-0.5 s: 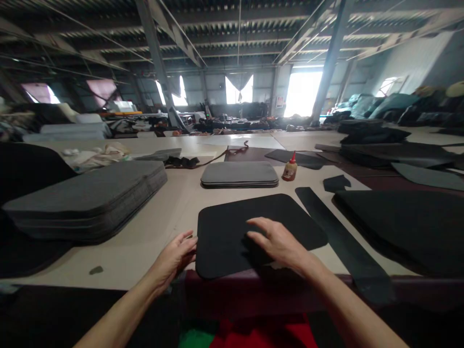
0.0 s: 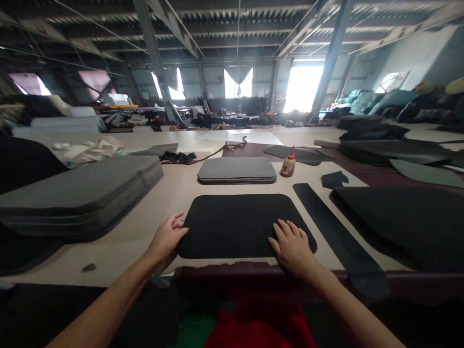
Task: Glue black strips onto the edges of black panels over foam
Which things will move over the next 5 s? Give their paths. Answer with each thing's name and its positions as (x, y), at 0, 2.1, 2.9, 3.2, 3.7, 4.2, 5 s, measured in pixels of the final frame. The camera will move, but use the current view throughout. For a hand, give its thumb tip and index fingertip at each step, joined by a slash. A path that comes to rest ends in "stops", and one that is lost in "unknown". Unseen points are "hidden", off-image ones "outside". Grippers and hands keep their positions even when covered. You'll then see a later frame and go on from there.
glue bottle with red nozzle: (288, 165) (287, 159) (209, 228) (205, 230) (201, 232) (200, 223) (214, 190)
right hand: (272, 239)/(273, 226) (284, 165)/(289, 162) (210, 227)/(211, 216) (204, 228)/(204, 220) (201, 231)/(199, 223) (200, 222)/(199, 218) (211, 189)/(211, 184)

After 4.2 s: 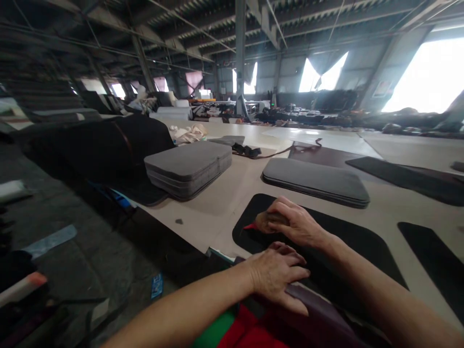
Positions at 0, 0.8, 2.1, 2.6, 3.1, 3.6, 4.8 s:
glue bottle with red nozzle: (269, 223) (282, 192) (420, 233) (437, 255) outside outside (274, 227)
left hand: (308, 319)/(309, 275) (307, 316)/(309, 275) (290, 255)/(283, 227) (283, 244)/(276, 216) (283, 243)/(275, 214) (281, 238)/(276, 214) (291, 210)/(281, 218)
right hand: (270, 222)/(270, 218) (280, 190)/(281, 185) (424, 230)/(429, 226) (454, 255)/(454, 248) outside outside (279, 231)/(278, 221)

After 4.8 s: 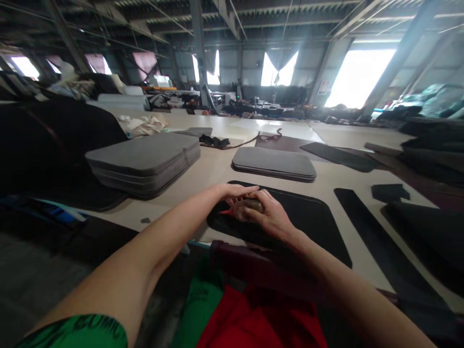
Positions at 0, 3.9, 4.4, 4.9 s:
glue bottle with red nozzle: (245, 209) (329, 164) stops
long black strip: (378, 249) (360, 237) (374, 247) (408, 265)
left hand: (259, 190)/(251, 200) (198, 197)/(199, 200) unknown
right hand: (248, 209)/(247, 200) (335, 194)/(344, 194) (375, 189)/(375, 192) (408, 225)/(403, 234)

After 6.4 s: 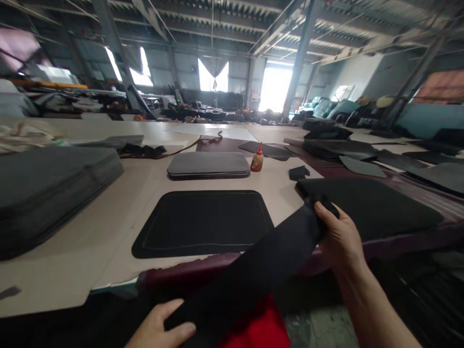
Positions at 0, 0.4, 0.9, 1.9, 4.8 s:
long black strip: (250, 274) (205, 234) (203, 234) (206, 237) (222, 243)
right hand: (313, 204)/(316, 205) (276, 210)/(278, 214) (268, 220)/(279, 231) (268, 226)/(277, 235) unknown

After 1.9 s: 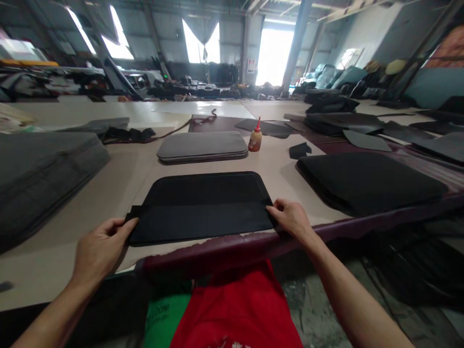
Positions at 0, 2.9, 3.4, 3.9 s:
long black strip: (203, 221) (222, 225) hidden hidden
left hand: (136, 221)/(130, 225) (124, 233)/(123, 224) (219, 252)/(215, 217) (193, 259)/(184, 221)

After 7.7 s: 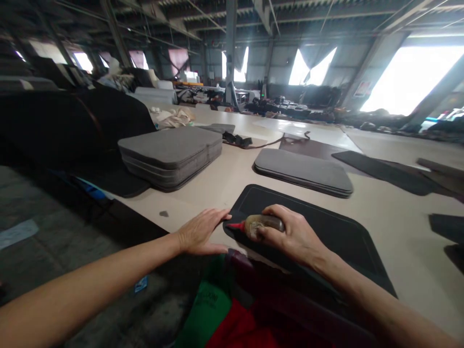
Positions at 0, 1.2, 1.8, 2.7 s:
glue bottle with red nozzle: (260, 227) (258, 220) (259, 221) (399, 282)
left hand: (227, 254)/(232, 212) (229, 247)/(225, 231) (228, 247)/(225, 231) (225, 241)/(225, 229)
right hand: (265, 228)/(262, 219) (261, 219)/(259, 213) (262, 218)/(259, 212) (374, 262)/(369, 258)

